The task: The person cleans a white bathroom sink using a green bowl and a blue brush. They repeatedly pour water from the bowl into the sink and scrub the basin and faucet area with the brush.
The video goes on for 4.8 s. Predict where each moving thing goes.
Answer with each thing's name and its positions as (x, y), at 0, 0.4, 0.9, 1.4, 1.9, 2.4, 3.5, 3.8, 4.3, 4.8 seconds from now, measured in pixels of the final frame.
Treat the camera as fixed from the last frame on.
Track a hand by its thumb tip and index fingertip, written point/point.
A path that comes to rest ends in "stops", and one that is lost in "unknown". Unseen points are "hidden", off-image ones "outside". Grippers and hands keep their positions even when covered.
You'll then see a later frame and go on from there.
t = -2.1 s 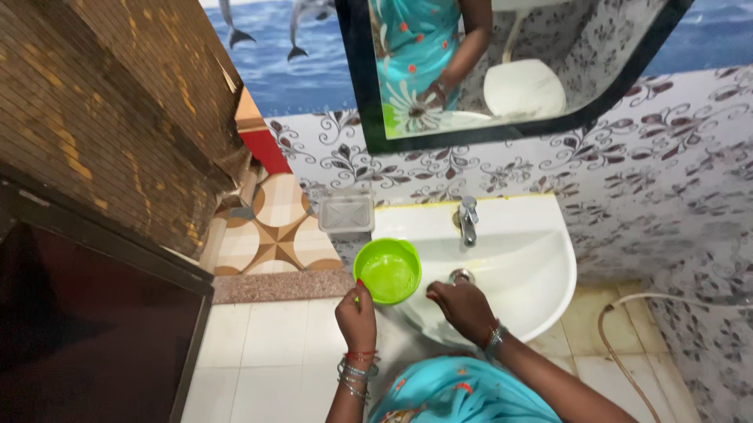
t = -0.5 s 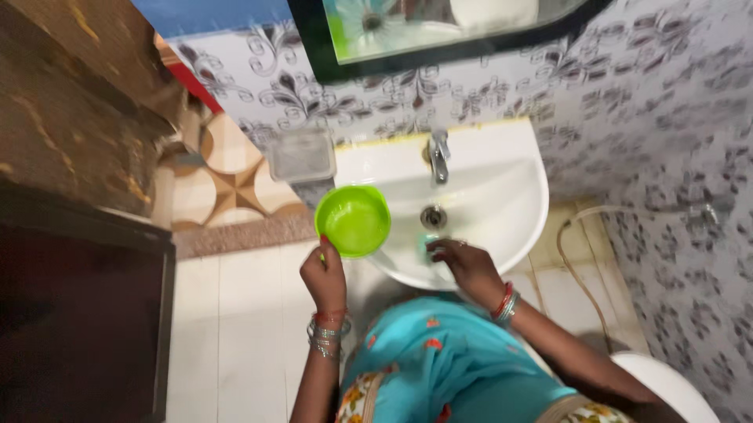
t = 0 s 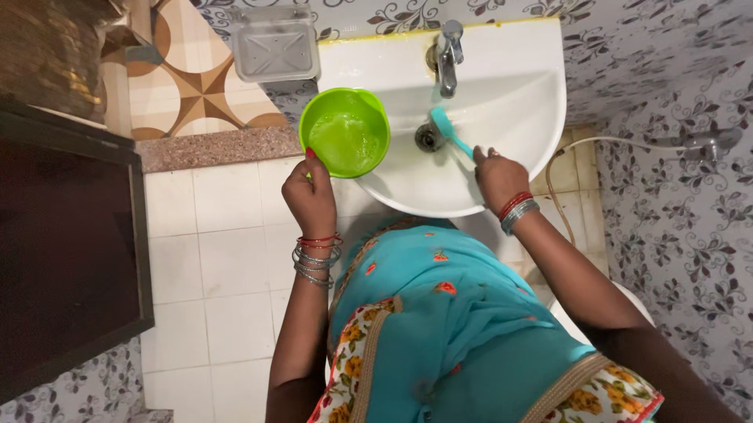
green plastic mug: (345, 133) (341, 130) (346, 138) (345, 132) (345, 138) (346, 136) (341, 136) (339, 136) (333, 145) (328, 145)
turquoise scrub brush: (456, 139) (505, 119) (493, 143) (415, 175) (420, 180) (411, 158) (394, 154) (401, 181) hidden hidden
left hand: (312, 155)/(326, 173) (308, 156)/(322, 172) (315, 155)/(328, 173) (314, 159)/(325, 176) (312, 159)/(326, 177) (313, 158)/(323, 183) (308, 154)/(321, 171) (307, 154)/(320, 172) (301, 163)/(315, 177) (293, 169)/(306, 184)
right hand: (480, 169)/(475, 147) (536, 145)/(525, 132) (492, 172)/(491, 168) (449, 210)/(436, 182) (437, 222)/(423, 198) (437, 187)/(422, 174) (405, 180)/(398, 161) (411, 198)/(405, 178) (415, 181)/(422, 170) (427, 158)/(429, 154)

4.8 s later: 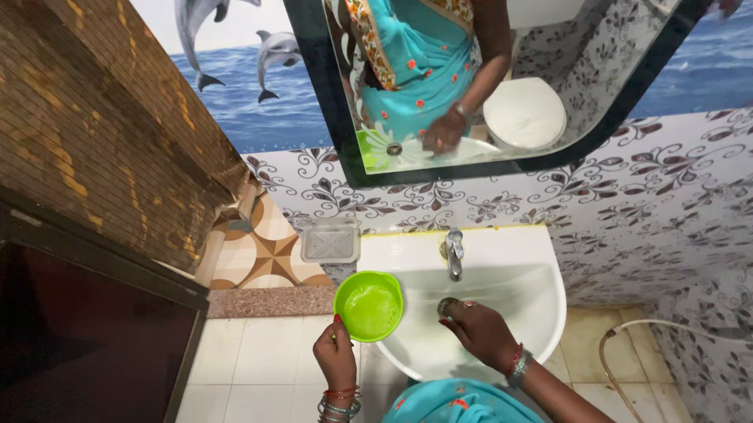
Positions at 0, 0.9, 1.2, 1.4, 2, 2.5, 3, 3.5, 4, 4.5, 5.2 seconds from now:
turquoise scrub brush: hidden (412, 328) (418, 341) (455, 334) (416, 341) (444, 341) (417, 325) (434, 325) (418, 315) (453, 324) (437, 306)
left hand: (339, 325)/(348, 339) (351, 314)/(359, 327) (347, 306)/(356, 319) (349, 311)/(357, 325) (347, 317)/(354, 328) (346, 317)/(355, 334) (346, 321)/(353, 340) (341, 322)/(351, 340) (343, 322)/(352, 342) (344, 321)/(352, 338) (342, 327)/(352, 344)
right hand: (446, 319)/(448, 316) (427, 338)/(422, 332) (420, 364)/(418, 350) (418, 368)/(420, 354) (433, 364)/(425, 343) (438, 345)/(441, 340) (426, 335)/(419, 326) (470, 314)/(454, 315) (432, 334)/(425, 322) (431, 356)/(434, 343) (453, 317)/(446, 307)

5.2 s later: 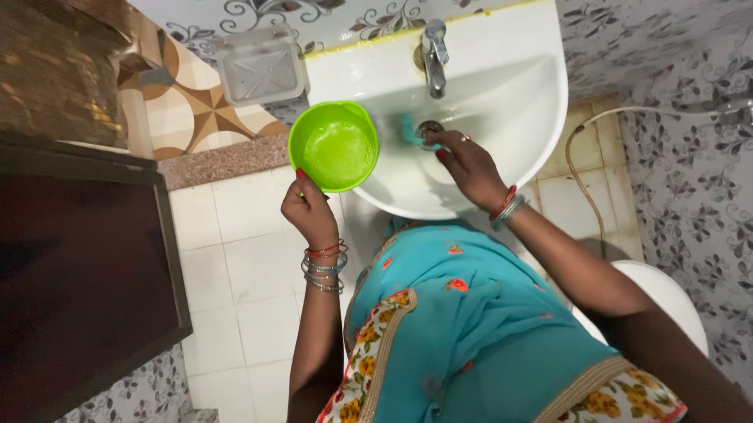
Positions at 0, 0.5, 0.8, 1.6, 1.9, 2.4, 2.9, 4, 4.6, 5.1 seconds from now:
turquoise scrub brush: (418, 140) (417, 166) (433, 168) (411, 186) (432, 165) (399, 180) (396, 158) (407, 153) (436, 147) (435, 146)
right hand: (439, 151)/(429, 139) (457, 145)/(435, 149) (431, 180)/(427, 172) (414, 228)/(407, 218) (430, 184)/(428, 172) (422, 177)/(410, 173) (404, 181)/(396, 173) (393, 199)/(389, 183) (410, 179)/(415, 171) (445, 155)/(436, 140)

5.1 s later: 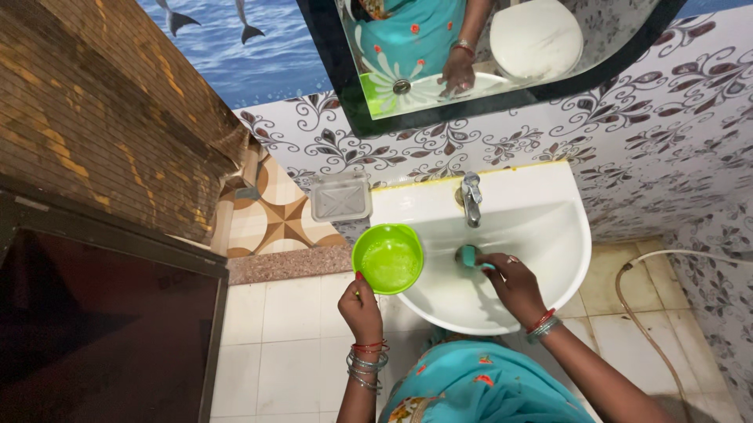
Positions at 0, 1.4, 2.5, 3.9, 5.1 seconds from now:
green plastic mug: (388, 258) (402, 233) (357, 262) (362, 297) (382, 259)
turquoise scrub brush: (475, 261) (450, 223) (448, 219) (442, 263) (463, 287)
left hand: (361, 279)/(369, 296) (379, 220)/(375, 238) (322, 274)/(336, 294) (331, 313)/(345, 332) (350, 280)/(362, 296)
right hand: (484, 270)/(476, 256) (475, 256)/(469, 232) (467, 247)/(462, 233) (477, 283)/(468, 269) (470, 318)/(470, 293)

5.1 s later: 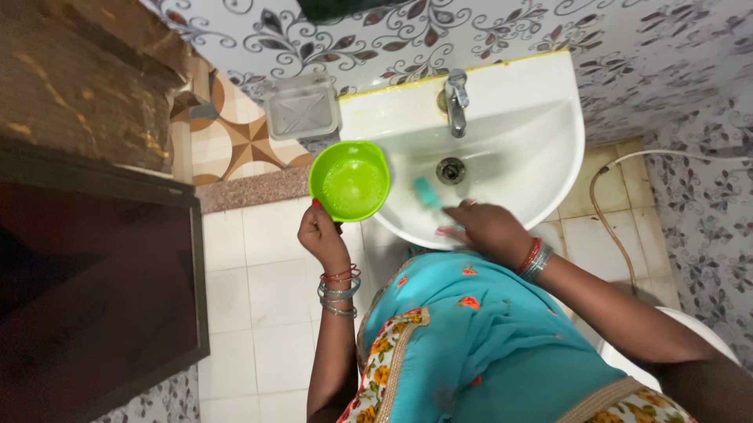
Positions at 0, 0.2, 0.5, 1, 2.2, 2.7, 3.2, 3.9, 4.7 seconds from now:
green plastic mug: (349, 181) (347, 180) (348, 179) (365, 182) (474, 83) (476, 79) (366, 136) (340, 180) (335, 180)
turquoise scrub brush: (438, 206) (418, 196) (422, 205) (524, 166) (499, 142) (518, 128) (483, 113) (551, 88) (572, 116)
left hand: (316, 206)/(331, 223) (315, 204)/(331, 223) (316, 201)/(332, 223) (330, 189)/(340, 215) (455, 50)/(440, 69) (446, 51)/(434, 68) (322, 149)/(344, 165) (308, 207)/(333, 219) (310, 215)/(330, 223)
right hand: (444, 237)/(444, 212) (430, 251)/(431, 221) (437, 231)/(443, 223) (565, 183)/(572, 163) (518, 173)/(514, 151) (524, 170)/(526, 146) (505, 159)/(504, 135) (558, 130)/(558, 112) (605, 164)/(593, 139)

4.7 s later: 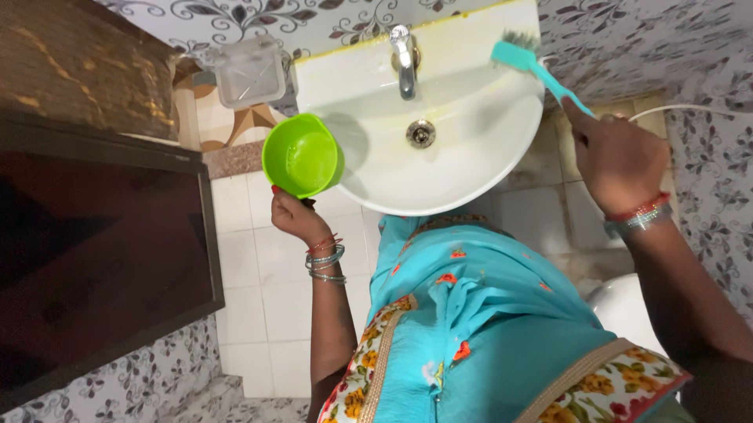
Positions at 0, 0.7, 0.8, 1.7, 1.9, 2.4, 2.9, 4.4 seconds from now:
turquoise scrub brush: (545, 76) (479, 110) (435, 122) (428, 172) (430, 171) (405, 182) (433, 159) (387, 146)
right hand: (579, 130)/(567, 102) (520, 118)/(504, 97) (473, 131)/(454, 112) (451, 185)/(441, 176) (458, 174)/(445, 158) (426, 217)/(411, 195) (438, 165)/(439, 156) (401, 160)/(388, 146)

